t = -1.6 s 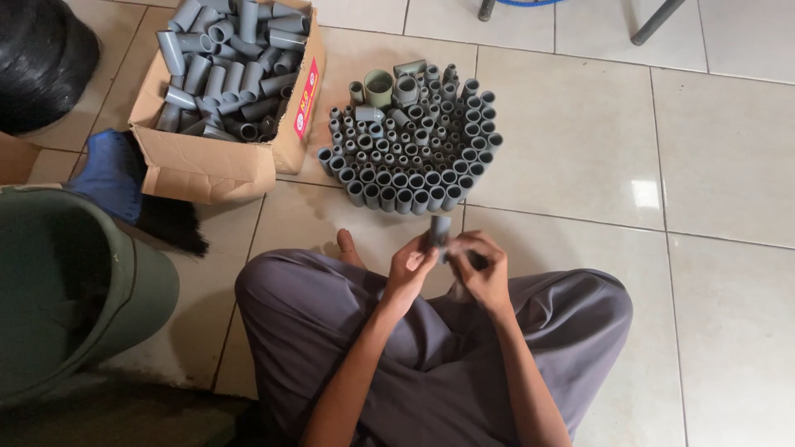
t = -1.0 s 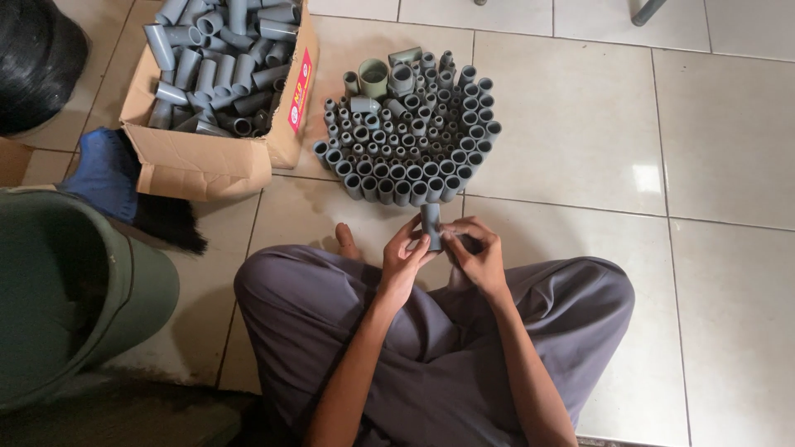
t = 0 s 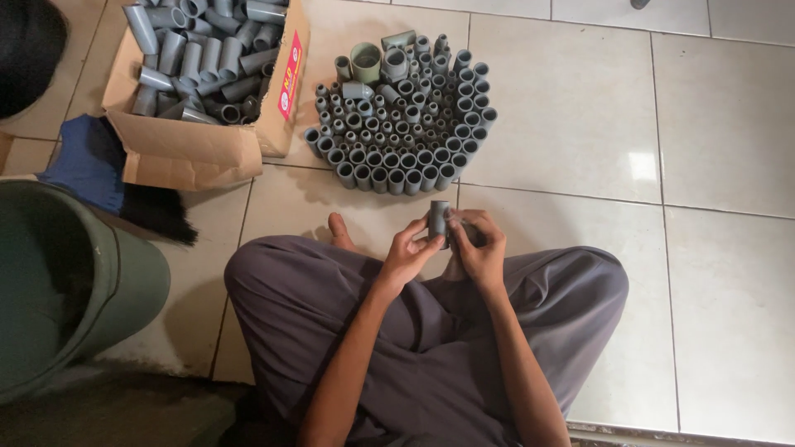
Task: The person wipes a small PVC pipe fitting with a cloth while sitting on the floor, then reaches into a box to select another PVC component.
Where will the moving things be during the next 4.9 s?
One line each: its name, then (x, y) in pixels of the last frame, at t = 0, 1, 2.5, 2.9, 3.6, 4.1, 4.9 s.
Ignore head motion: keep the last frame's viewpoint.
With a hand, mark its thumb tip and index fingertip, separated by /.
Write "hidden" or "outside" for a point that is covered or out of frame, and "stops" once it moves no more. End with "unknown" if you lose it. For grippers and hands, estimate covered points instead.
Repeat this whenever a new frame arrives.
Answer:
short gray PVC pipe fitting: (439, 221) (440, 220) (435, 218) (434, 219) (429, 216) (438, 220) (420, 214)
grayish-brown wiping cloth: (465, 242) (464, 240) (461, 248) (458, 242) (460, 247) (462, 242) (449, 257)
left hand: (443, 238)/(438, 210) (444, 234)/(439, 217) (434, 232)/(429, 225) (439, 236)/(431, 223) (429, 229)/(420, 203) (437, 233)/(429, 208) (418, 220)/(418, 206)
right hand: (449, 221)/(452, 218) (450, 215)/(452, 209) (443, 223)/(444, 219) (440, 220)/(441, 213) (445, 222)/(446, 215) (446, 217)/(448, 214) (428, 233)/(429, 229)

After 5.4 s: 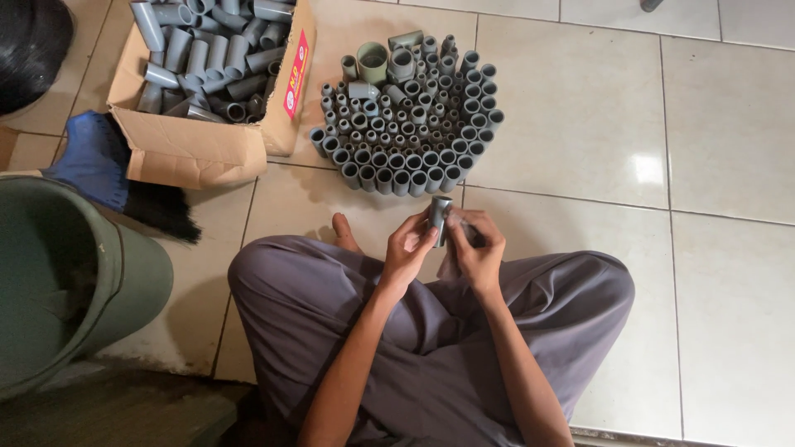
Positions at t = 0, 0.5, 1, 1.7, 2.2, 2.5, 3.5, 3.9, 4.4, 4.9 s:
grayish-brown wiping cloth: (457, 247) (458, 257) (470, 242) (464, 250) (466, 247) (455, 259) (450, 255) (461, 239) (456, 246) (469, 232)
left hand: (441, 228)/(436, 207) (430, 225)/(424, 205) (446, 236)/(444, 217) (438, 231)/(435, 211) (450, 243)/(448, 224) (443, 238)/(427, 211) (427, 226)/(430, 202) (426, 231)/(424, 202) (418, 226)/(423, 200) (438, 239)/(427, 199)
right hand: (446, 219)/(451, 217) (438, 228)/(440, 225) (457, 216)/(459, 214) (450, 224)/(451, 224) (455, 216)/(454, 217) (456, 220)/(450, 221) (431, 234)/(435, 229) (447, 212)/(450, 212) (424, 237)/(427, 231) (452, 212)/(455, 213)

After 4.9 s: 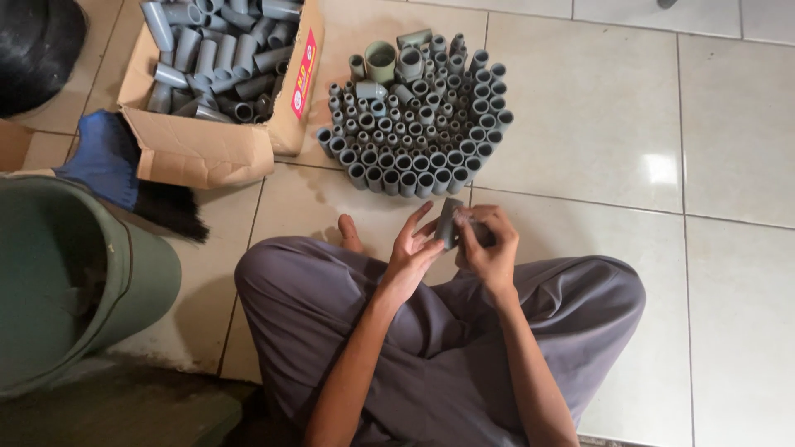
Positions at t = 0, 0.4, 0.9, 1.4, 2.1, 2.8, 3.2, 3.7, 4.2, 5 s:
grayish-brown wiping cloth: (475, 237) (473, 252) (474, 251) (475, 250) (473, 254) (476, 259) (478, 254) (476, 253) (473, 250) (465, 261)
left hand: (444, 243)/(432, 203) (440, 235)/(448, 216) (452, 251)/(449, 220) (447, 244)/(441, 213) (448, 241)/(446, 210) (448, 245)/(448, 222) (442, 233)/(449, 223) (436, 228)/(444, 223) (446, 236)/(444, 219) (438, 232)/(431, 212)
right hand: (458, 217)/(461, 217) (450, 239)/(454, 232) (455, 230)/(459, 231) (454, 230)/(455, 225) (450, 240)/(453, 235) (451, 249)/(448, 241) (464, 234)/(464, 226) (457, 233)/(462, 227) (454, 231)/(457, 224) (437, 251)/(441, 242)

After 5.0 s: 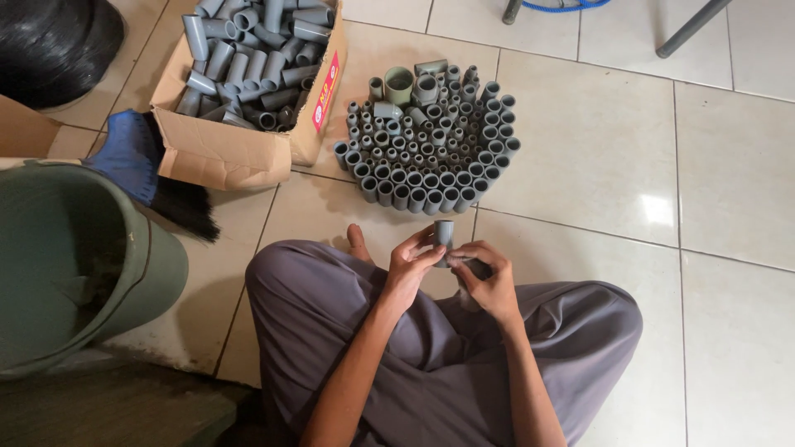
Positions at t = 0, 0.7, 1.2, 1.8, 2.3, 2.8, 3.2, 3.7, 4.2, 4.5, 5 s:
short gray PVC pipe fitting: (442, 242) (449, 251) (455, 256) (456, 257) (451, 251) (466, 267) (368, 178) (341, 173) (338, 165) stops
left hand: (446, 246)/(439, 227) (450, 251)/(444, 231) (453, 257)/(451, 239) (465, 266)/(458, 243) (463, 265)/(451, 241) (475, 283)/(466, 251) (371, 195)/(367, 169) (343, 186)/(333, 160) (345, 176)/(324, 162) (349, 187)/(326, 166) (338, 312)/(307, 309)
right hand: (445, 262)/(449, 254) (454, 257)/(459, 253) (462, 258)/(465, 255) (468, 252)/(470, 248) (459, 263)/(462, 257) (472, 244)/(475, 240) (478, 239)/(482, 233) (469, 234)/(472, 230) (462, 232)/(466, 228) (465, 240)/(470, 236) (494, 255)/(502, 232)

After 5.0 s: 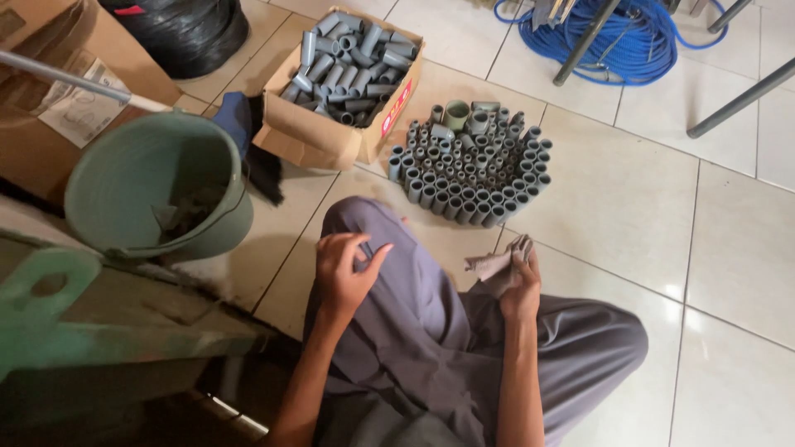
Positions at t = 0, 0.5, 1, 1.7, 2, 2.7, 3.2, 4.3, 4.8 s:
grayish-brown wiping cloth: (499, 262) (487, 263) (473, 249) (471, 238) (468, 245) (470, 248) (463, 251) (473, 238) (473, 232)
short gray PVC pipe fitting: (333, 77) (333, 77) (333, 77) (333, 77) (333, 77) (333, 77) hidden (444, 205) (457, 220)
left hand: (388, 249)/(368, 239) (302, 270)/(311, 267) (328, 275)/(317, 267) (337, 281)/(325, 273) (319, 277)/(313, 271) (347, 68)/(348, 57) (363, 89)/(351, 72) (442, 185)/(455, 188) (450, 202)/(464, 212)
right hand: (513, 254)/(524, 238) (498, 252)/(513, 241) (476, 247)/(486, 241) (469, 236)/(475, 231) (469, 240)/(475, 236) (470, 241)/(475, 238) (462, 247)/(464, 243) (471, 227)/(476, 223) (468, 216)/(467, 214)

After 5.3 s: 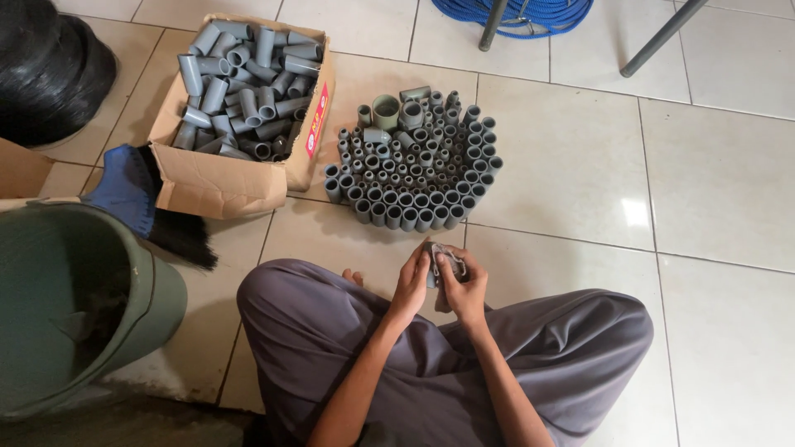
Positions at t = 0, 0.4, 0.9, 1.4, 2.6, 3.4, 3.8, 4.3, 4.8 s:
grayish-brown wiping cloth: (446, 269) (450, 277) (454, 292) (449, 290) (447, 276) (453, 258) (455, 256) (467, 239) (458, 257)
short gray PVC pipe fitting: (431, 267) (434, 273) (438, 286) (433, 279) (427, 261) (432, 241) (436, 240) (446, 243) (419, 230)
left hand: (425, 252)/(429, 237) (429, 260)/(430, 245) (431, 274)/(435, 255) (430, 283)/(435, 265) (424, 254)/(421, 251) (422, 235)/(431, 231) (422, 236)/(435, 231) (442, 245)/(447, 240) (416, 239)/(429, 231)
right hand: (440, 254)/(439, 251) (441, 259)/(442, 254) (448, 276)/(449, 272) (442, 275)/(443, 269) (442, 259)/(442, 253) (437, 251)/(438, 246) (433, 253)/(436, 248) (458, 228)/(461, 222) (474, 240)/(473, 241)

